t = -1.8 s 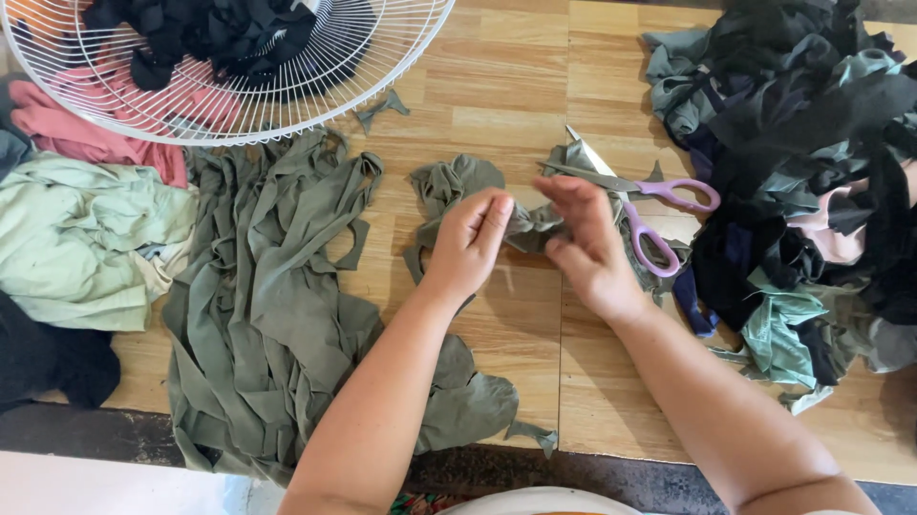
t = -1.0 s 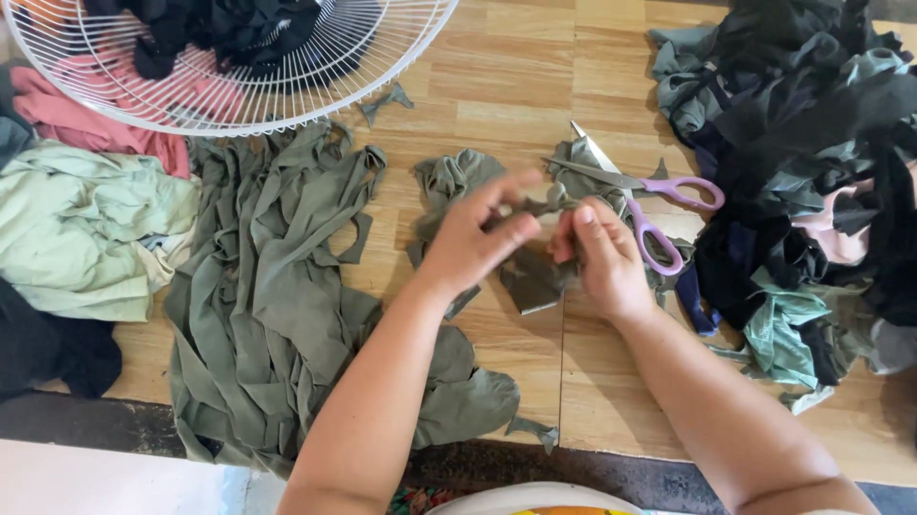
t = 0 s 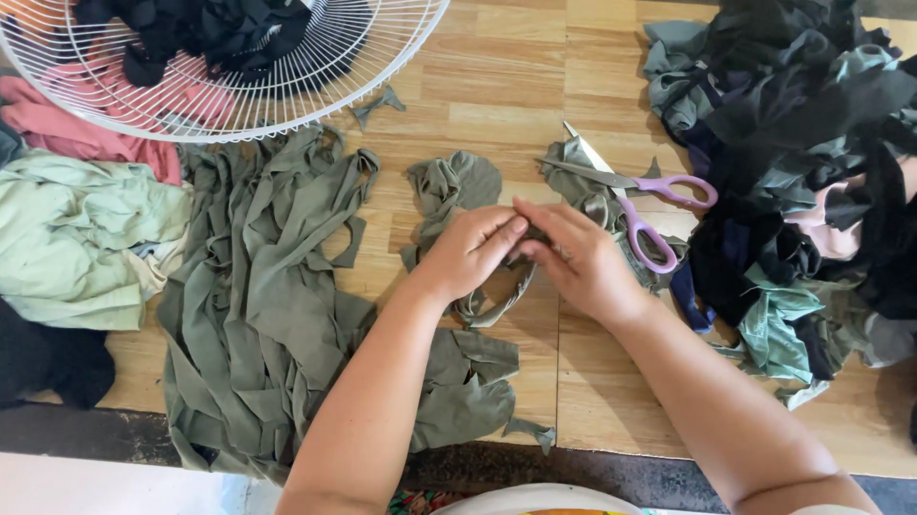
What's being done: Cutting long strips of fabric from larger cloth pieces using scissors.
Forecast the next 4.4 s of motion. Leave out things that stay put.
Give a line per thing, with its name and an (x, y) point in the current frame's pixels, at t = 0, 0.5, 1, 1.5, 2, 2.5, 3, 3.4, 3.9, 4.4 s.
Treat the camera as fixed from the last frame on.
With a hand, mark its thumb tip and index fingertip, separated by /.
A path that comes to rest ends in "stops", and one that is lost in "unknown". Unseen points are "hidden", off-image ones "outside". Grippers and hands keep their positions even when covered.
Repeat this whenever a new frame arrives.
purple-handled scissors: (618, 183) (618, 183) (618, 183) (614, 180) (617, 179) (652, 122) (555, 148) (590, 149) (621, 143) (500, 220)
long narrow olive fabric strip: (519, 250) (501, 223) (531, 229) (493, 259) (479, 262) (461, 266) (479, 280) (517, 266) (525, 269) (446, 260)
left hand: (524, 225)/(523, 239) (463, 164)/(476, 188) (508, 208)/(523, 190) (491, 187)/(489, 177) (457, 172)/(464, 159) (455, 166)/(448, 155) (494, 205)/(494, 193) (542, 239)/(530, 223) (536, 217)/(533, 211) (401, 151)/(409, 153)
right hand: (530, 245)/(532, 197) (530, 249)/(539, 268) (556, 231)/(539, 232) (633, 191)/(645, 163) (676, 182)/(686, 185) (671, 157)/(680, 160) (564, 217)/(548, 195) (556, 210)/(572, 199) (571, 202)/(590, 191) (514, 282)/(528, 260)

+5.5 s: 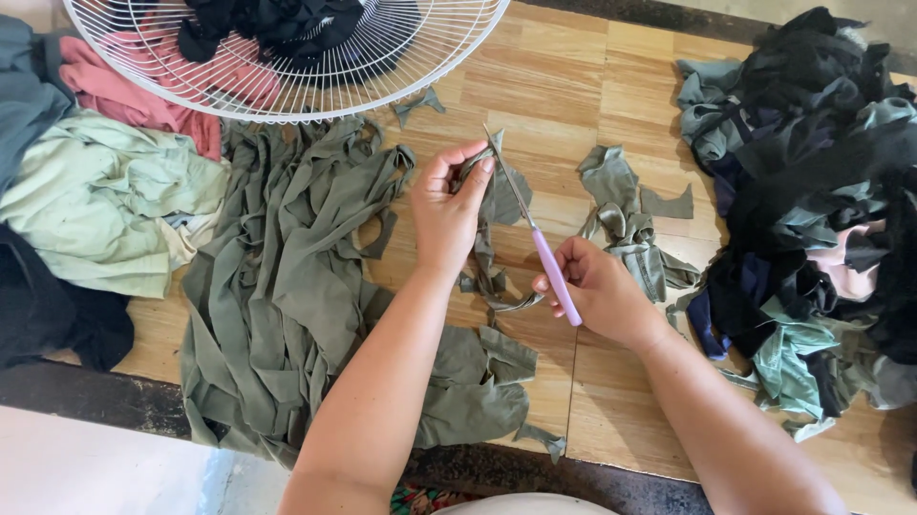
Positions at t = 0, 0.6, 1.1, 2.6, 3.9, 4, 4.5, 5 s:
purple-handled scissors: (532, 225) (542, 229) (532, 240) (599, 157) stops
long narrow olive fabric strip: (483, 257) (479, 258) (471, 256) (506, 252) (391, 310) (412, 284) (505, 256) (566, 119)
left hand: (490, 162)/(485, 146) (486, 170)/(485, 165) (471, 175)/(463, 173) (533, 239)/(542, 229) (299, 145)/(318, 144) (345, 138)/(375, 129) (516, 225)/(542, 160) (330, 215)/(333, 176)
right hand: (536, 282)/(551, 275) (547, 280)/(557, 275) (544, 291)/(547, 289) (535, 260)/(553, 216) (531, 331)/(497, 295) (529, 283)/(525, 240) (531, 259)/(535, 243) (878, 8)/(854, 36)

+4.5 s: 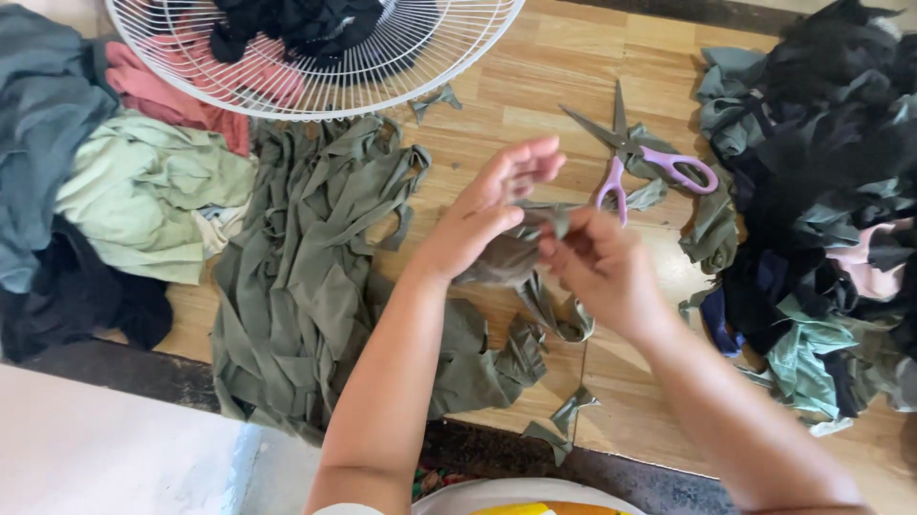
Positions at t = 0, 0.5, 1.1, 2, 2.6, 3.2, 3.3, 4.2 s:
purple-handled scissors: (623, 146) (623, 146) (623, 146) (623, 146) (623, 146) (536, 175) stops
long narrow olive fabric strip: (516, 243) (572, 104) (329, 212) hidden hidden hidden hidden hidden
olive fabric strip with wide ends: (709, 222) (703, 220) (696, 217) (524, 247) (407, 206) (415, 167) (423, 171) (463, 230)
left hand: (526, 212)/(552, 147) (347, 204)/(350, 166) (451, 187)/(445, 181) (507, 241)/(500, 186) (323, 156)/(345, 141) (283, 149)/(327, 119) (300, 145)/(350, 107) (451, 194)/(501, 179)
right hand: (543, 248)/(548, 232) outside/(874, 11) (576, 189)/(589, 153) (536, 207)/(531, 192) (587, 288)/(542, 294) (575, 181)/(574, 152) (583, 176)/(584, 145) (485, 240)/(528, 165)

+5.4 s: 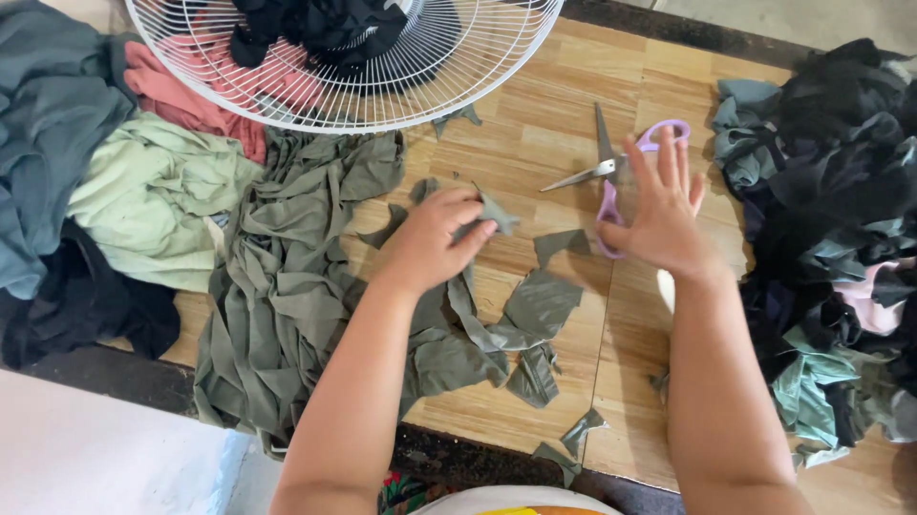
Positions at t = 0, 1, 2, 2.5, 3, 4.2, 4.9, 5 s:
purple-handled scissors: (609, 167) (598, 145) (643, 188) (559, 237) (563, 238) (569, 247) (576, 261) (580, 266)
olive fabric strip with wide ends: (466, 293) (469, 272) (459, 283) (457, 282) (461, 287) stops
left hand: (490, 220)/(482, 213) (494, 168)/(503, 157) (492, 170)/(476, 162) (479, 160)/(463, 120) (497, 166)/(481, 116) (509, 191)/(502, 123) (510, 208)/(494, 115) (512, 219)/(503, 120)
right hand: (606, 226)/(627, 144) (628, 199)/(651, 100) (642, 256)/(634, 247) (596, 309)/(563, 283) (578, 303)/(571, 296) (593, 301)/(577, 301) (605, 331)/(610, 318) (607, 327)/(611, 320)

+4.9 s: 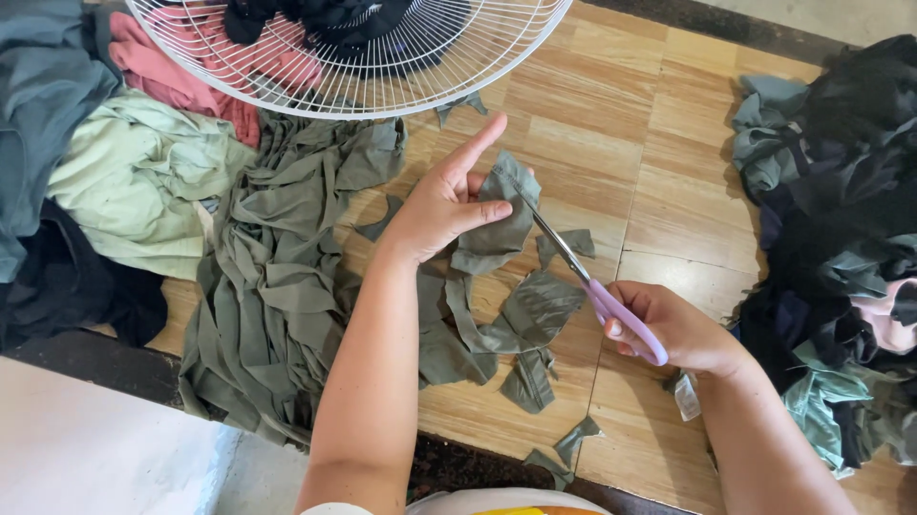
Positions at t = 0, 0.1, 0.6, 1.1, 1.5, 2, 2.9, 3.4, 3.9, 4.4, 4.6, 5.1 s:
purple-handled scissors: (577, 267) (582, 272) (579, 275) (597, 248) (590, 251) (585, 254) (576, 262) (581, 265) (576, 269) (581, 272) stops
left hand: (513, 212)/(501, 114) (515, 223)/(510, 119) (520, 239)/(521, 132) (501, 182)/(490, 176) (505, 170)/(502, 164) (519, 187)/(523, 171) (499, 183)/(504, 178) (508, 206)/(513, 164) (514, 221)/(521, 161) (509, 210)/(513, 163) (512, 213)/(515, 169) (505, 214)/(507, 167)
right hand: (605, 340)/(610, 327) (608, 337)/(611, 328) (622, 332)/(607, 328) (624, 306)/(604, 300) (609, 320)/(591, 306) (608, 314)/(584, 304) (600, 321)/(596, 317) (605, 326)/(607, 321) (607, 330)/(612, 326) (611, 331)/(612, 325) (608, 329)/(613, 324) (612, 337)/(621, 329)

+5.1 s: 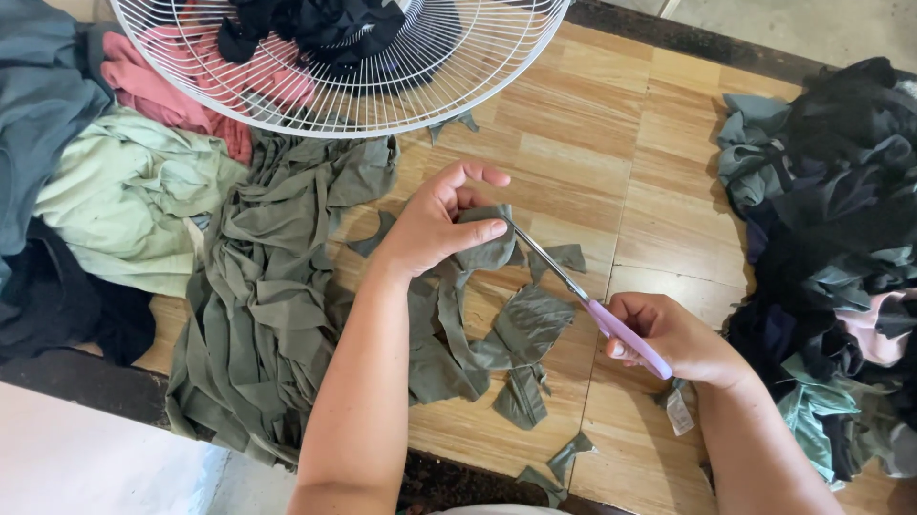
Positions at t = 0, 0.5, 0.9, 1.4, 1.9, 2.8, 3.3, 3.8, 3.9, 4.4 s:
purple-handled scissors: (576, 289) (573, 290) (570, 296) (569, 296) (661, 228) (840, 216) (722, 230) (675, 223) (702, 208) (704, 202)
olive fabric strip with wide ends: (451, 303) (448, 304) (449, 304) (448, 308) (531, 303) (440, 168) (552, 204) (521, 223) (531, 218) (530, 205)
left hand: (500, 229)/(502, 182) (505, 246)/(508, 188) (509, 260)/(518, 196) (506, 269)/(521, 198) (579, 276)/(582, 212) (404, 180)/(405, 125) (541, 241)/(544, 150) (509, 203)/(514, 173) (522, 197)/(529, 171) (510, 282)/(520, 264)
right hand: (605, 352)/(614, 344) (600, 351)/(610, 344) (598, 352)/(613, 348) (599, 350)/(620, 347) (597, 304)/(602, 272) (726, 240)/(764, 237) (641, 265)/(677, 247) (612, 318)/(609, 292) (628, 284)/(634, 263) (641, 272)/(640, 245)

